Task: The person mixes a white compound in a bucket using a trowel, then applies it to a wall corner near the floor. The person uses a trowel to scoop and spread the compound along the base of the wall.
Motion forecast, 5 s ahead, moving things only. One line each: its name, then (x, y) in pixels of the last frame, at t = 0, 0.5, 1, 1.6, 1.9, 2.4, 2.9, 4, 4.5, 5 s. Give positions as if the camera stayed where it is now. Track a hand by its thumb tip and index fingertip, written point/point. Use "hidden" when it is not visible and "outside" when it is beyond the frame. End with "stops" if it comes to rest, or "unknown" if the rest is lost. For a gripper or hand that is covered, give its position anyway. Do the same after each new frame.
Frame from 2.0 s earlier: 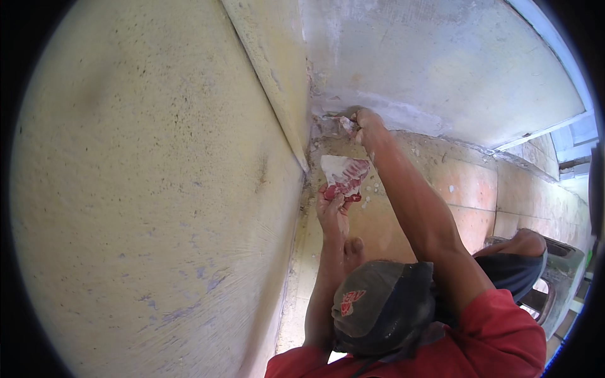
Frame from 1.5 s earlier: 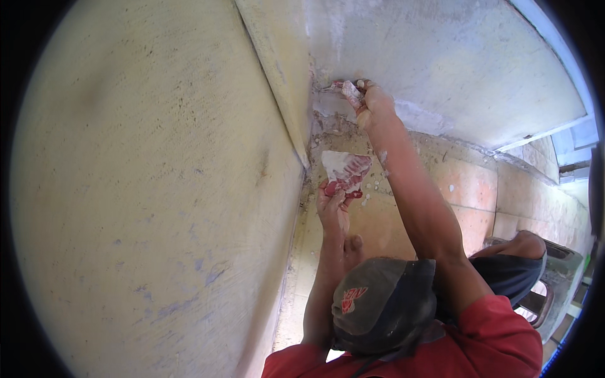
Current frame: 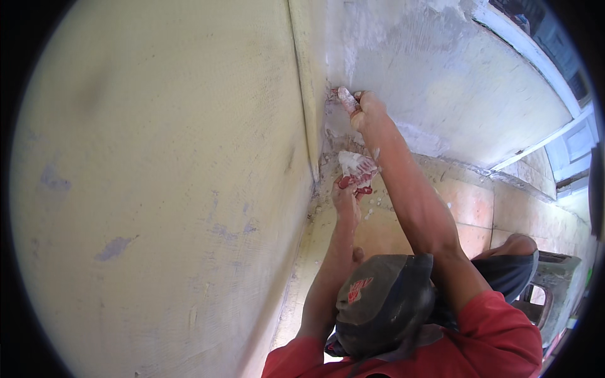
red plastic putty scraper: (356, 172) (353, 173) (359, 172) (372, 172) (369, 164) (370, 167) (372, 172) (352, 187) (356, 188) (358, 183)
red plastic putty scraper: (343, 97) (382, 118) (386, 147) (399, 165) (423, 157) (414, 175) (415, 171) (367, 105) (339, 130) (346, 93)
left hand: (354, 186)/(347, 173) (350, 186)/(342, 173) (346, 186)/(344, 172) (356, 171)/(357, 157) (355, 173)/(352, 153) (358, 182)/(351, 163) (358, 187)/(359, 170) (346, 202)/(339, 186) (350, 200)/(346, 185) (349, 195)/(344, 181)
right hand: (358, 94)/(352, 92) (397, 125)/(389, 122) (403, 158)/(400, 135) (413, 169)/(406, 154) (432, 173)/(428, 159) (433, 180)/(426, 173) (433, 170)/(428, 172) (381, 107)/(373, 104) (351, 121)/(342, 119) (361, 87)/(354, 86)

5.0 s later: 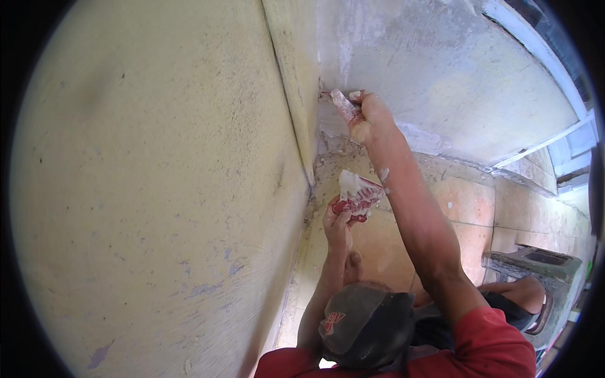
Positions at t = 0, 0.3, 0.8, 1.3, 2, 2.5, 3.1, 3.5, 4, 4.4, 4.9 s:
red plastic putty scraper: (357, 197) (361, 196) (354, 189) (360, 194) (353, 214) (356, 216) (357, 212) (358, 210) (353, 208) (352, 209) (361, 217)
red plastic putty scraper: (340, 102) (354, 71) (409, 203) (398, 196) (359, 162) (382, 128) (348, 123) (352, 88) (426, 189) (399, 197) (386, 202)
left hand: (349, 210)/(343, 195) (351, 211)/(346, 195) (346, 209)/(335, 189) (355, 210)/(350, 194) (345, 230)/(338, 218) (348, 231)/(340, 218) (349, 226)/(342, 213) (350, 223)/(344, 211) (347, 225)/(338, 209) (343, 226)/(336, 209) (347, 222)/(348, 204)
right hand: (356, 94)/(349, 94) (382, 61)/(365, 61) (425, 210)/(417, 205) (416, 203)/(413, 205) (378, 166)/(368, 163) (402, 131)/(391, 127) (365, 113)/(357, 115) (381, 75)/(366, 78) (439, 204)/(429, 196) (410, 211)/(403, 200) (401, 205)/(395, 194)

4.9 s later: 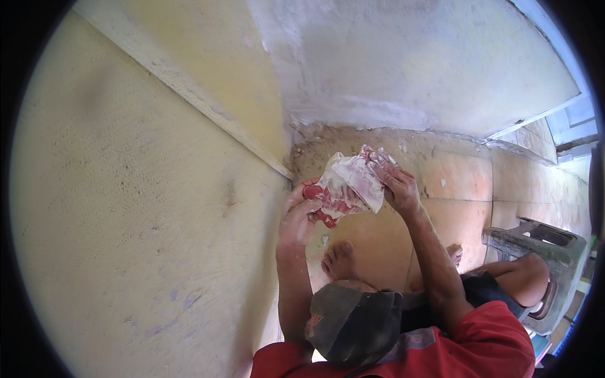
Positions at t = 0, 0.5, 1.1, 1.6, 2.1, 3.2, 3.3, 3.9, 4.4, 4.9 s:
red plastic putty scraper: (336, 194) (337, 185) (337, 190) (329, 197) (325, 199) (325, 198) (322, 200) (327, 193) stops
red plastic putty scraper: (364, 176) (399, 151) (389, 186) (390, 168) (336, 132) (314, 124) (310, 126) (310, 107) (308, 92) (305, 76)
left hand: (319, 200)/(321, 180) (318, 201)/(314, 177) (326, 204)/(321, 191) (321, 211)/(316, 196) (320, 216)/(310, 201) (322, 211)/(315, 197) (320, 213)/(312, 198) (319, 209)/(312, 195) stops
right hand: (383, 179)/(373, 166) (406, 174)/(402, 163) (408, 179)/(405, 176) (411, 169)/(406, 171) (340, 117)/(335, 121) (328, 110)/(323, 110) (324, 111)/(319, 111) (318, 95)/(314, 96) (320, 77)/(314, 80) (324, 61)/(313, 63)

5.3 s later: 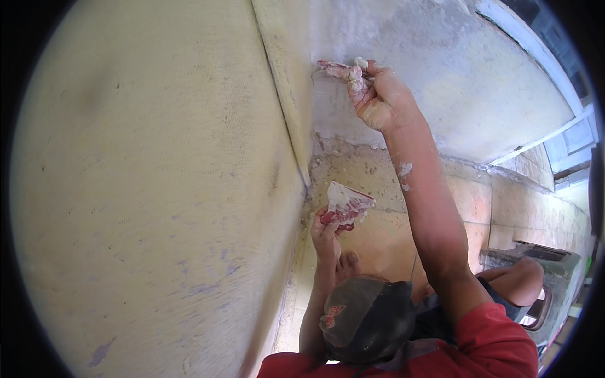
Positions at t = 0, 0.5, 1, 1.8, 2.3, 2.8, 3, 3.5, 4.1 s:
red plastic putty scraper: (345, 206) (346, 200) (359, 196) (375, 191) (392, 199) (374, 204) (371, 203) (357, 195) (385, 193)
red plastic putty scraper: (344, 73) (431, 138) (409, 194) (438, 193) (455, 210) (421, 197) (406, 198) (410, 218) (507, 183)
left hand: (336, 220)/(330, 206) (334, 219)/(327, 199) (344, 210)/(341, 185) (357, 212)/(350, 182) (375, 213)/(370, 184) (364, 209)/(365, 189) (360, 207)/(361, 191) (343, 204)/(339, 186) (375, 203)/(369, 175)
right hand: (368, 61)/(358, 63) (454, 166)/(442, 138) (423, 199)/(423, 182) (451, 200)/(449, 191) (462, 223)/(463, 211) (434, 216)/(425, 205) (419, 220)/(407, 210) (421, 222)/(415, 213) (513, 196)/(515, 185)

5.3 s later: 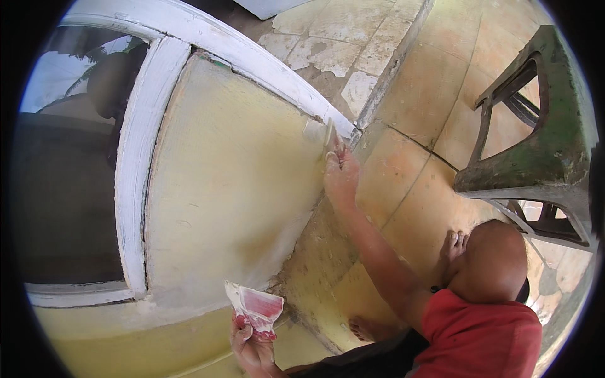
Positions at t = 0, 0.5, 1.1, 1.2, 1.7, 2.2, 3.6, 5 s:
red plastic putty scraper: (255, 310) (253, 319) (268, 303) (276, 301) (275, 307) (277, 304) (287, 287) (291, 287)
red plastic putty scraper: (332, 140) (356, 146) (316, 226) (302, 248) (279, 298) (289, 265) (301, 274) (314, 276)
left hand: (248, 330)/(237, 303) (246, 338)/(236, 314) (253, 317)/(250, 298) (259, 314)/(259, 297) (264, 317)/(264, 296) (266, 318)/(264, 301) (292, 303)/(284, 294) (298, 300)/(289, 289)
right hand: (327, 163)/(333, 142) (360, 155)/(357, 142) (332, 228)/(323, 214) (320, 253)/(308, 236) (300, 306)/(284, 303) (301, 270)/(290, 263) (306, 274)/(303, 274) (321, 271)/(318, 272)

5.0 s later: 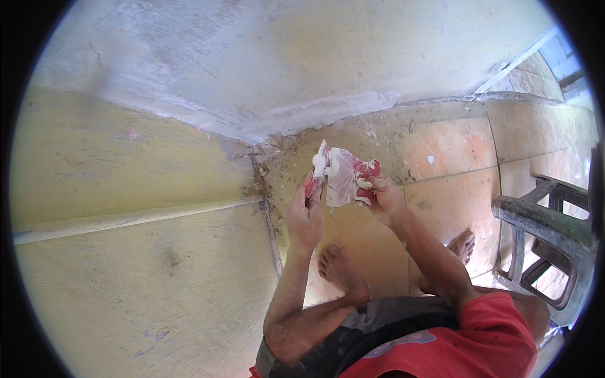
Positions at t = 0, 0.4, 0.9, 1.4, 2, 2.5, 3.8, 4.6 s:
red plastic putty scraper: (318, 172) (332, 170) (325, 162) (274, 179) (272, 190) (274, 194) (277, 192) (282, 192)
red plastic putty scraper: (348, 177) (359, 182) (360, 182) (366, 155) (325, 138) (359, 119) (374, 130) (366, 105)
left hand: (315, 195)/(311, 173) (321, 200)/(329, 173) (317, 195)/(328, 177) (277, 205)/(269, 189) (279, 212)/(268, 198) (280, 215)/(270, 204) (285, 211)/(276, 200) (284, 212)/(276, 200)
right hand: (364, 176)/(356, 174) (364, 175)/(354, 173) (369, 174)/(362, 168) (378, 161)/(370, 157) (332, 136)/(327, 134) (362, 128)/(358, 123) (386, 141)/(380, 131) (383, 123)/(377, 106)

